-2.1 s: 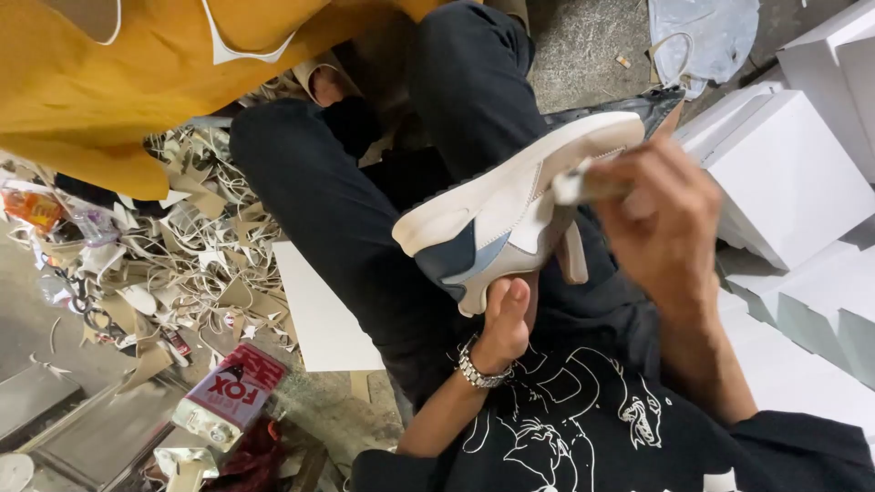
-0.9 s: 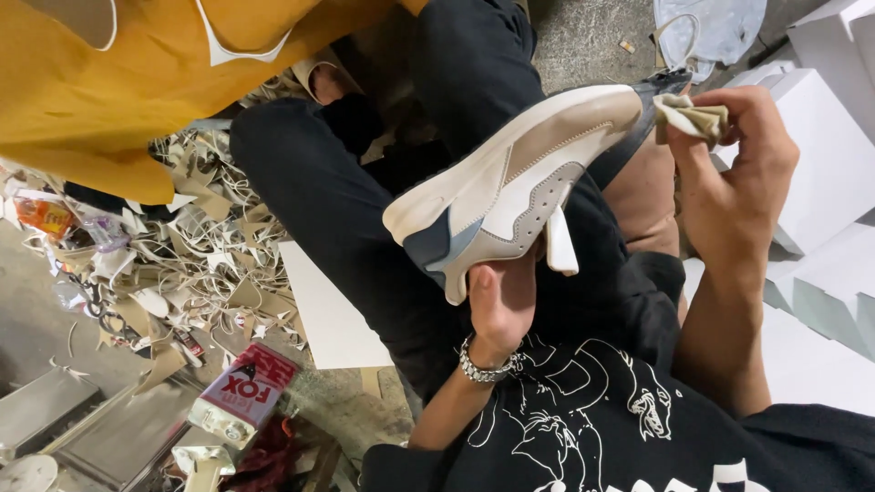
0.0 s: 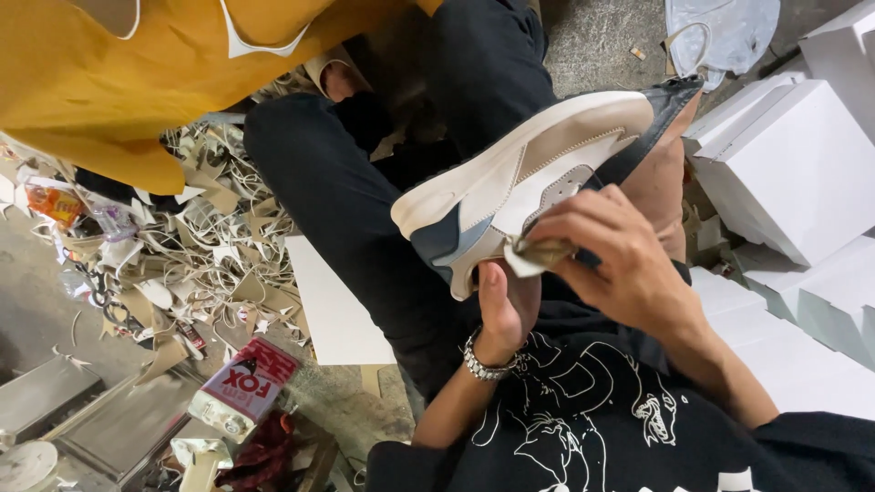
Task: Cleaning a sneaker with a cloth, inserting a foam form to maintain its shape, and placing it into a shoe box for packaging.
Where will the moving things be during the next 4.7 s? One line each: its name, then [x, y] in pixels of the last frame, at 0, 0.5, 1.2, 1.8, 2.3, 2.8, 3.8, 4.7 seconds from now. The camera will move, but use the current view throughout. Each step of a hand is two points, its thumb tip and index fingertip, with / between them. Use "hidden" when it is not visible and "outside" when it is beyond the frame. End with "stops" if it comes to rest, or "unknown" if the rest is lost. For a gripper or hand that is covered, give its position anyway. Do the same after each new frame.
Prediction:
white, beige and blue sneaker: [513, 189] [517, 201] [522, 213] [516, 202] [552, 236] [541, 241] [558, 262] [558, 262]
folded beige cleaning cloth: [539, 253] [652, 169] [631, 224] [530, 273] [632, 232] [547, 251] [611, 206] [611, 217]
left hand: [497, 262]/[548, 237] [517, 263]/[518, 218] [483, 273]/[548, 246] [470, 259]/[515, 268] [456, 244]/[489, 274] [479, 243]/[513, 270] [558, 305]/[545, 313] [572, 316]/[565, 291]
right hand: [541, 250]/[530, 241] [638, 164]/[643, 154] [615, 233]/[624, 213] [541, 257]/[528, 259] [613, 251]/[617, 231] [566, 244]/[545, 235] [589, 219]/[595, 197] [589, 226]/[591, 200]

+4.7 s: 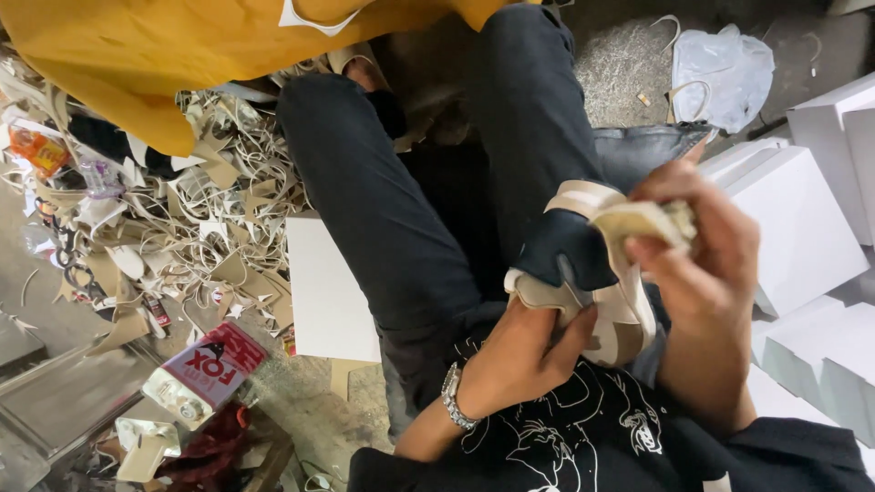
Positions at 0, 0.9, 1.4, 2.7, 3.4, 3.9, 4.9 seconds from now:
white, beige and blue sneaker: [581, 267] [535, 240] [535, 243] [539, 240] [552, 236] [559, 249] [558, 296]
folded beige cleaning cloth: [645, 225] [592, 289] [573, 306] [615, 259] [643, 260] [708, 159] [659, 216]
left hand: [590, 319]/[584, 295] [573, 313]/[554, 306] [580, 305]/[560, 301] [576, 296]/[566, 287] [588, 305]/[578, 302] [600, 309]/[607, 308] [636, 395]/[615, 359]
right hand: [624, 231]/[627, 208] [594, 270]/[598, 255] [571, 278]/[573, 278] [592, 242]/[607, 241] [647, 257]/[658, 238] [696, 169]/[707, 158] [657, 222]/[655, 211]

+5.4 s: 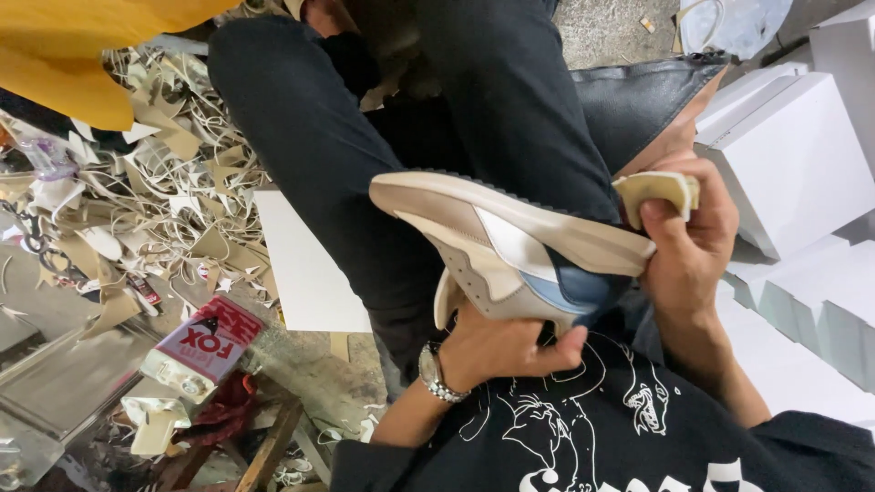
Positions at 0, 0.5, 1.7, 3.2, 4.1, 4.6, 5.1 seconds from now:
white, beige and blue sneaker: [513, 249] [479, 238] [504, 226] [463, 157] stops
folded beige cleaning cloth: [656, 194] [540, 250] [612, 248] hidden hidden hidden hidden
left hand: [581, 328]/[533, 333] [558, 309]/[523, 322] [540, 334]/[499, 338] [410, 193]/[452, 214] [403, 196]/[444, 217] [399, 183]/[443, 205] [438, 181]/[480, 181]
right hand: [662, 200]/[663, 186] [552, 238]/[539, 236] [601, 264]/[572, 243] unknown

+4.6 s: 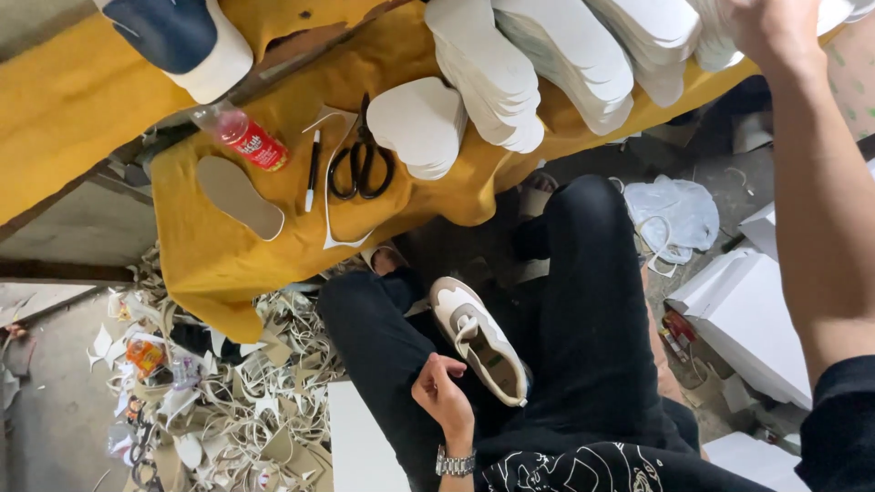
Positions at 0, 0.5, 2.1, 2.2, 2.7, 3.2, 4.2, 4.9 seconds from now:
white, beige and blue sneaker: [479, 342] [479, 342] [479, 342] [479, 342] [479, 342] [479, 342] [479, 342] [467, 317]
tan foam insole form: [239, 197] [239, 197] [239, 197] [239, 197] [239, 197] [239, 189] [485, 320] [499, 378]
left hand: [433, 356]/[466, 371] [448, 342]/[476, 342] [391, 338]/[388, 299] [375, 336]/[373, 306] [356, 338]/[351, 321] [274, 225]/[292, 230] [484, 381]/[464, 366] [477, 338]/[476, 312]

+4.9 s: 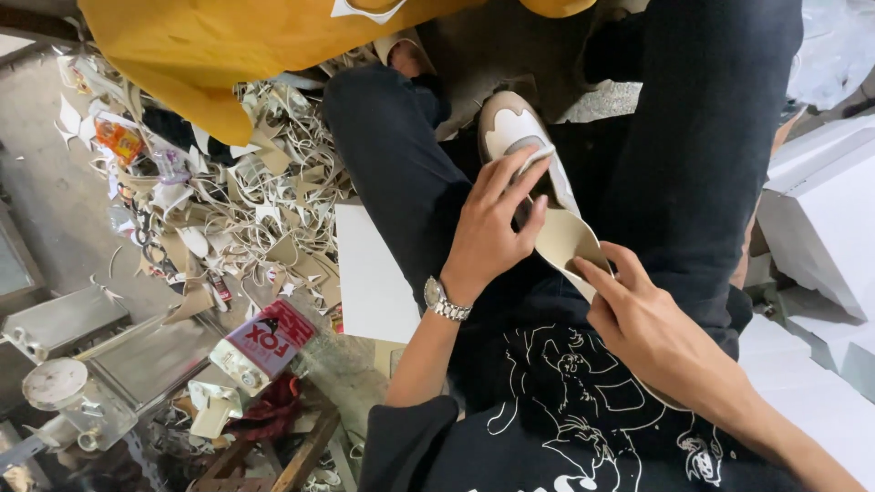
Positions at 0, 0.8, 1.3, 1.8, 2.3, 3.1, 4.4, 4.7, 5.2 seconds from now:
tan foam insole form: [574, 257] [578, 262] [547, 233] [545, 228] [544, 220] [548, 194] hidden hidden hidden
left hand: [540, 193]/[548, 158] [509, 200]/[534, 139] [515, 205]/[543, 144] [517, 203]/[546, 149] [519, 202]/[552, 151] [515, 142]/[508, 81] [519, 88]/[531, 111] [513, 92]/[528, 112] [509, 100]/[528, 116]
right hand: [591, 301]/[574, 261] [579, 290]/[574, 264] [542, 276]/[558, 242] [552, 278]/[554, 253] [546, 271]/[551, 243] [545, 229]/[547, 217] [539, 193]/[534, 201] [541, 190]/[536, 193] [538, 200]/[537, 210]

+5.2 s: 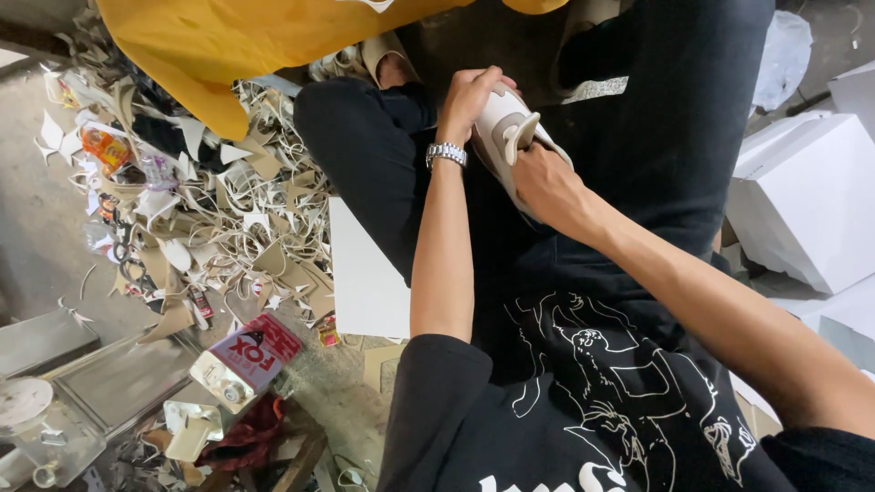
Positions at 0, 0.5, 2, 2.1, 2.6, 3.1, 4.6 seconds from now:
white, beige and blue sneaker: [517, 144] [517, 143] [514, 141] [514, 143] [514, 136] [503, 85] [509, 90]
left hand: [498, 74]/[515, 91] [498, 74]/[516, 89] [497, 73]/[516, 89] [497, 73]/[515, 89] [496, 59]/[511, 76] [464, 58]/[465, 37] [454, 41]/[495, 32]
right hand: [527, 176]/[526, 184] [531, 174]/[538, 187] [522, 166]/[520, 171] [522, 168]/[520, 175] [535, 165]/[527, 168] [541, 105]/[519, 105] [521, 161]/[522, 133]

